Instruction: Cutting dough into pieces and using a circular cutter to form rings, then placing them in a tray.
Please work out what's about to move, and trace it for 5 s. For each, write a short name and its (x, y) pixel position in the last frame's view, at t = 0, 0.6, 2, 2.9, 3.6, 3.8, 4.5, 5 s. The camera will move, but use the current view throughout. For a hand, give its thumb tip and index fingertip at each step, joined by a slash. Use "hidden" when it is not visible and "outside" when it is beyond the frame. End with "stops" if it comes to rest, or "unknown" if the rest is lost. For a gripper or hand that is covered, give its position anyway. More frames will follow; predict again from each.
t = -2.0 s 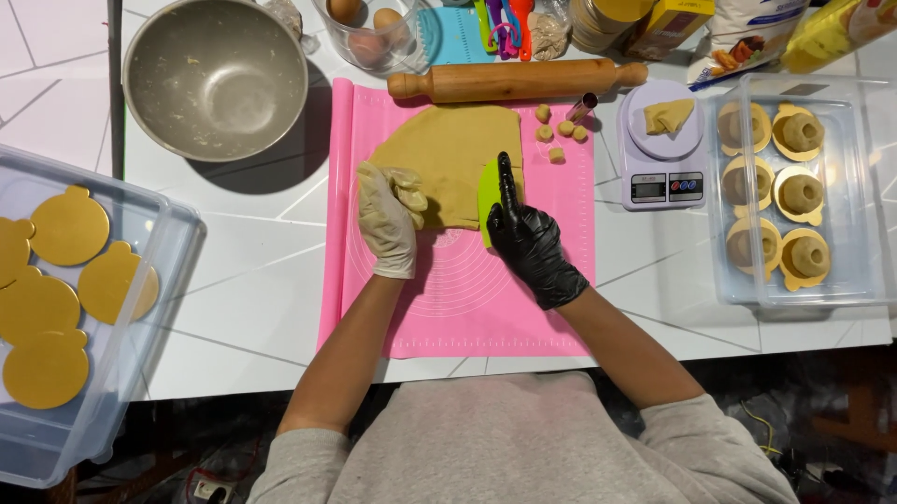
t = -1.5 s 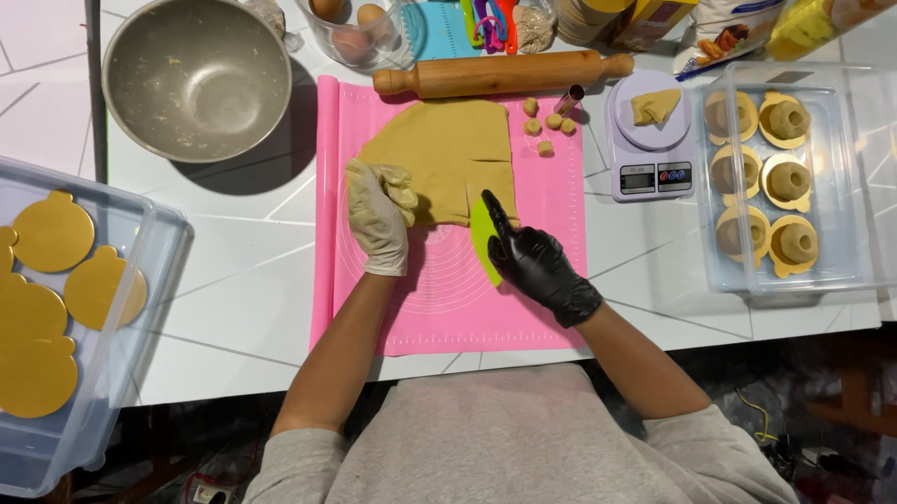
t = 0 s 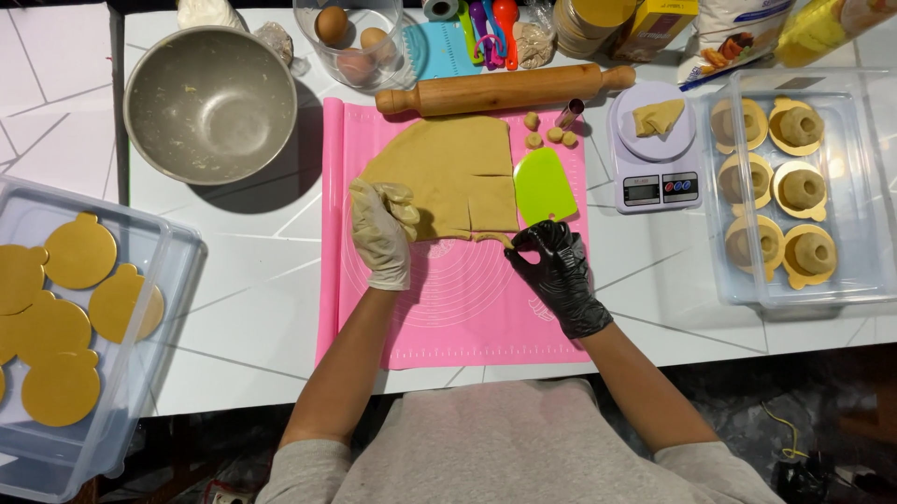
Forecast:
small lump of dough: (659, 118) (659, 118) (659, 118) (659, 118) (651, 113) (657, 106) (487, 189) (488, 201)
thin strip of dough: (495, 238) (478, 233) (653, 120) (653, 120) hidden hidden hidden hidden
left hand: (382, 183)/(409, 192) (366, 182)/(397, 187) (376, 188)/(379, 195) (390, 190)/(397, 192) (371, 181)/(386, 185) (371, 180)/(389, 188) (486, 183)/(480, 161) (473, 174)/(475, 162)
right hand: (507, 244)/(513, 243) (483, 230)/(484, 224) (719, 119)/(722, 109) (587, 193)/(595, 187) (636, 124)/(666, 100) (661, 109)/(673, 93) (488, 194)/(484, 178) (474, 206)/(487, 175)

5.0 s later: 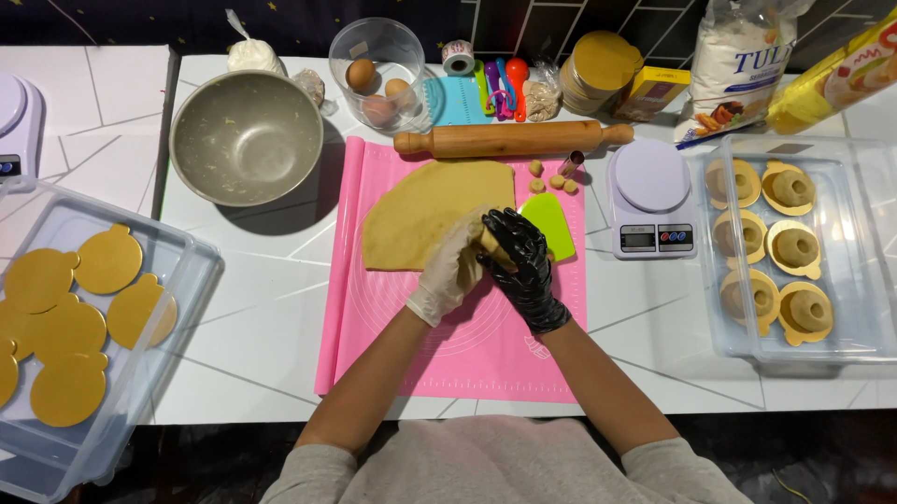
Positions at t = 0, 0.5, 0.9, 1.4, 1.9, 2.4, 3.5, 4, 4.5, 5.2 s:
small lump of dough: (491, 242) (506, 235) (541, 235) (533, 256) (533, 253) (532, 249) (531, 244) hidden hidden (533, 253)
left hand: (479, 216)/(481, 205) (485, 223)/(490, 208) (448, 204)/(491, 213) (442, 212)/(478, 213) (438, 209)/(482, 213) (441, 206)/(485, 214) (435, 208)/(481, 210) (426, 210)/(479, 210) (428, 210)/(480, 209) (438, 209)/(472, 211)
right hand: (478, 246)/(491, 217) (490, 236)/(503, 215) (550, 218)/(532, 211) (545, 223)/(525, 232) (543, 226)/(537, 251) (536, 215)/(524, 235) (544, 221)/(522, 221) (538, 225)/(524, 224) (540, 221)/(525, 234) (537, 223)/(518, 216)

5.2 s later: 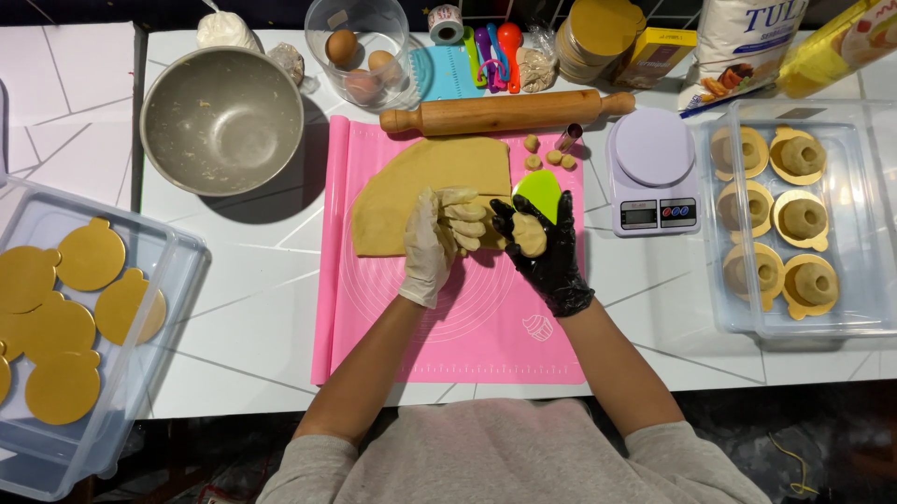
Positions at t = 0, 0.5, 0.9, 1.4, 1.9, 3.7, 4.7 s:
right hand: (533, 201)/(512, 194) (544, 201)/(533, 228) (524, 217)/(510, 204) (541, 201)/(524, 221) (540, 206)/(525, 212) (510, 210)/(501, 209) (529, 213)/(515, 205)

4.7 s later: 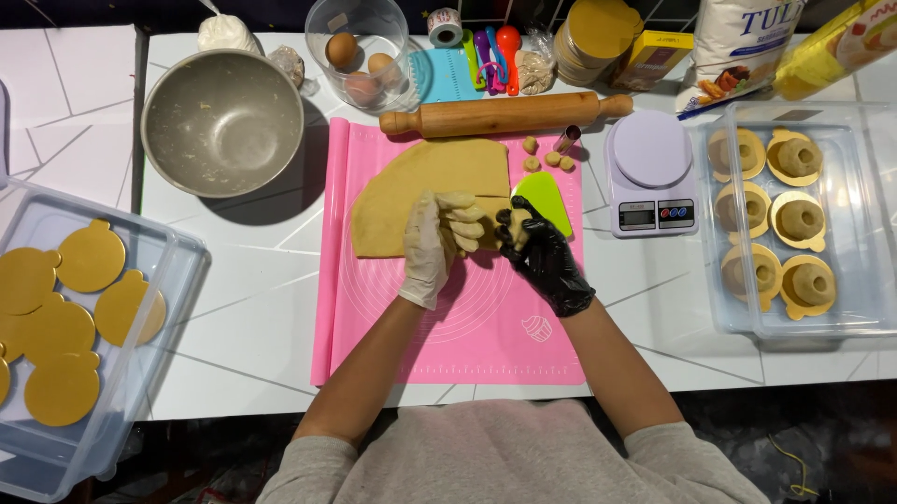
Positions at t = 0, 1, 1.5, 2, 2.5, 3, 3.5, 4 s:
small lump of dough: (517, 228) (531, 239) (524, 232) (518, 226) (509, 219) (513, 219) (525, 226) (536, 248)
right hand: (528, 216)/(514, 207) (537, 200)/(525, 222) (518, 212)/(506, 195) (521, 207)/(509, 194) (509, 207)/(512, 209) (516, 201)/(510, 206) (530, 205)/(513, 210) (532, 208)/(519, 209)

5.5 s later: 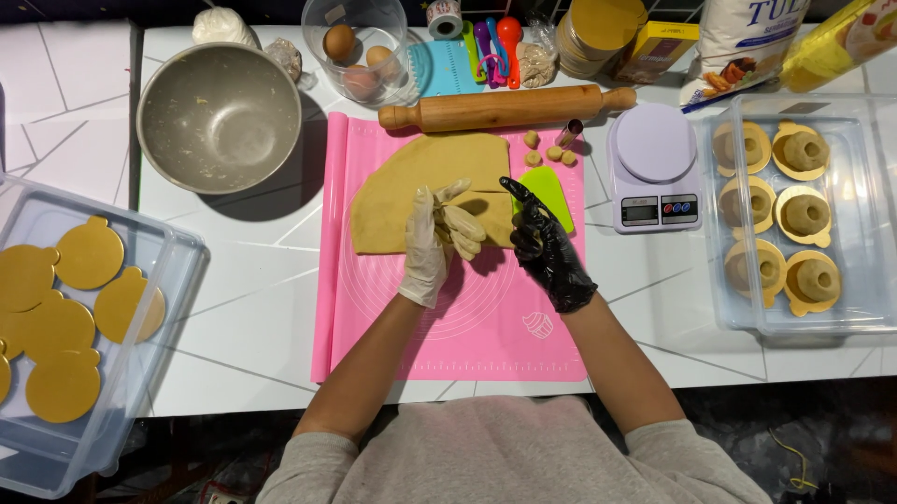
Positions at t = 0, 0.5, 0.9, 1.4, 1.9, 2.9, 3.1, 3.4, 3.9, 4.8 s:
small lump of dough: hidden hidden (529, 228) (540, 235) (535, 224) (536, 233) (526, 226) (545, 238) (524, 233) hidden
right hand: (526, 205)/(513, 190) (543, 197)/(540, 216) (539, 199)/(524, 212) (542, 205)/(522, 201) (544, 188)/(514, 203) (538, 206)/(526, 217) (535, 200)/(515, 204) (553, 198)/(538, 232) (529, 206)/(510, 210) (548, 199)/(551, 241)

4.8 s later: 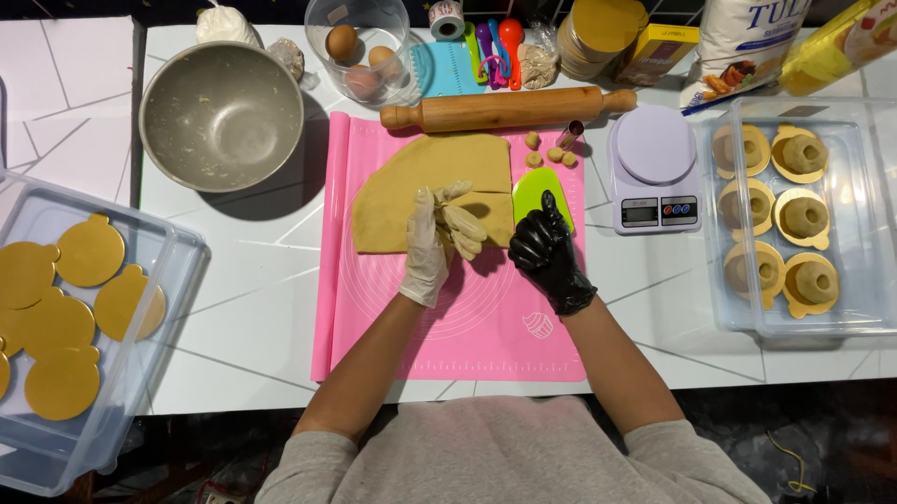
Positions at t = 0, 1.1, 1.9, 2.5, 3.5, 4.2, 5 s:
small lump of dough: hidden (541, 229) (521, 218) (529, 236) (538, 232) (520, 231) (481, 236)
left hand: (417, 193)/(462, 183) (446, 194)/(472, 201) (428, 197)/(465, 198) (431, 195)/(471, 196) (434, 198)/(472, 197) (426, 196)/(469, 195) (469, 211)/(495, 210)
right hand: (549, 200)/(551, 241) (540, 198)/(531, 211) (534, 199)/(513, 193) (537, 205)/(511, 208) (547, 198)/(527, 206) (525, 202)/(510, 190) (463, 249)/(475, 219)

